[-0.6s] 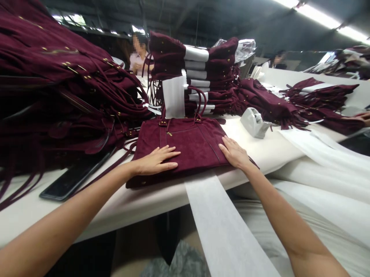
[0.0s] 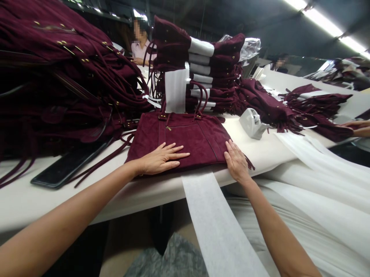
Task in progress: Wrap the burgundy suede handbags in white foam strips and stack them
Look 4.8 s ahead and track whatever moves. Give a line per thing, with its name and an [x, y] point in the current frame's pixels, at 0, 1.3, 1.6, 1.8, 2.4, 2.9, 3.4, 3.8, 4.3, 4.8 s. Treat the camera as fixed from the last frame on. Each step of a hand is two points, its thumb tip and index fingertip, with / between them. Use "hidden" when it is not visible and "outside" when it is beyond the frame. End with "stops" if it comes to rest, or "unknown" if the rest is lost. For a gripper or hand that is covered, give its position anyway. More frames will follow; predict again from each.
white foam strip: [213, 215] [188, 144] [190, 144] [190, 146] [191, 145] [187, 145] stops
left hand: [180, 164]/[188, 155] [178, 166]/[184, 166] [176, 153]/[179, 155] [178, 148]/[174, 147] [186, 133]/[181, 130] [185, 135]/[181, 131] [179, 137]/[176, 125] [179, 138]/[176, 128] [179, 136]/[179, 132] [181, 136]/[176, 130]
right hand: [226, 154]/[226, 143] [191, 141]/[198, 149] [191, 139]/[197, 148] [192, 137]/[196, 143] [195, 129]/[194, 138] [190, 129]/[190, 137] [187, 107]/[187, 93] [179, 88]/[177, 76] [198, 123]/[194, 126] [190, 140]/[182, 141]

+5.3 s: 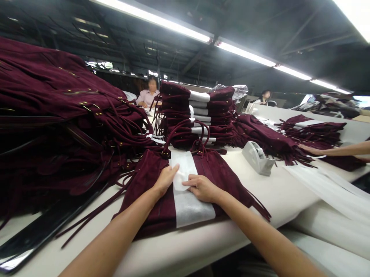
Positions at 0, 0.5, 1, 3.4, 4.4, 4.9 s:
burgundy suede handbag: [186, 190] [186, 190] [186, 190] [188, 194] [188, 207] [188, 207]
white foam strip: [188, 189] [189, 187] [189, 189] [192, 192] [188, 206] [188, 207]
left hand: [181, 167]/[180, 170] [183, 173]/[181, 169] [183, 175]/[181, 170] [182, 185]/[183, 183] [190, 189]/[186, 175] [188, 184]/[183, 179]
right hand: [188, 188]/[181, 189] [202, 168]/[201, 166] [223, 171]/[224, 162] unknown

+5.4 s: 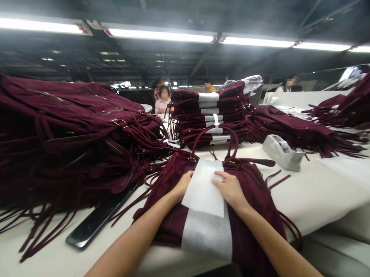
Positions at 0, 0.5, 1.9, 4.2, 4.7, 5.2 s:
white foam strip: [206, 205] [209, 204] [210, 206] [208, 174] stops
left hand: [205, 182]/[202, 175] [207, 188]/[203, 177] [217, 209]/[219, 186] unknown
right hand: [213, 178]/[214, 171] [215, 184]/[215, 175] [237, 199]/[232, 189] [215, 173]/[218, 176] [215, 168]/[217, 172] [215, 170]/[215, 173]

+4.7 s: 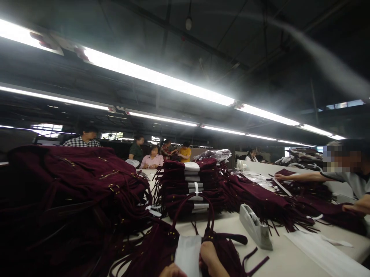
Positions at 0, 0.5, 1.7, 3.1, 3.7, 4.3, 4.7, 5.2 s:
burgundy suede handbag: [192, 252] [192, 252] outside outside stops
white foam strip: [188, 255] [188, 260] outside outside outside outside outside outside
piece of clear tape: hidden hidden hidden hidden hidden [269, 227] [246, 234] [203, 247]
right hand: [196, 247]/[198, 252] [196, 249]/[197, 255] outside [261, 215]/[266, 212] unknown

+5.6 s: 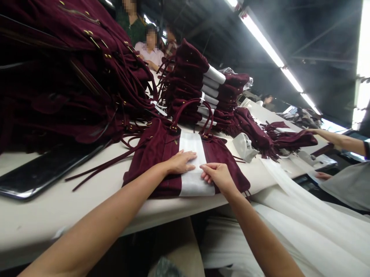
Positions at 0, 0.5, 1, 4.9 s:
piece of clear tape: [198, 167] [197, 170] [195, 171] [199, 180]
right hand: [200, 166]/[200, 170] [199, 169]/[198, 166] [198, 173]/[198, 164] [259, 148]/[257, 149]

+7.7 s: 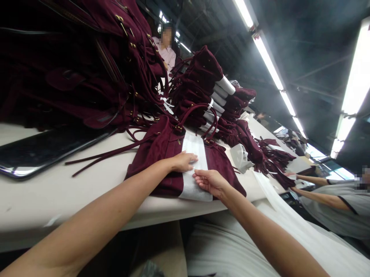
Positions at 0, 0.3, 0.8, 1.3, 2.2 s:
piece of clear tape: [193, 172] [191, 172] [189, 174] [189, 175] [196, 182]
right hand: [194, 171]/[193, 175] [194, 173]/[193, 176] [191, 174]/[193, 179] [190, 175]/[195, 184] [196, 189]/[200, 194]

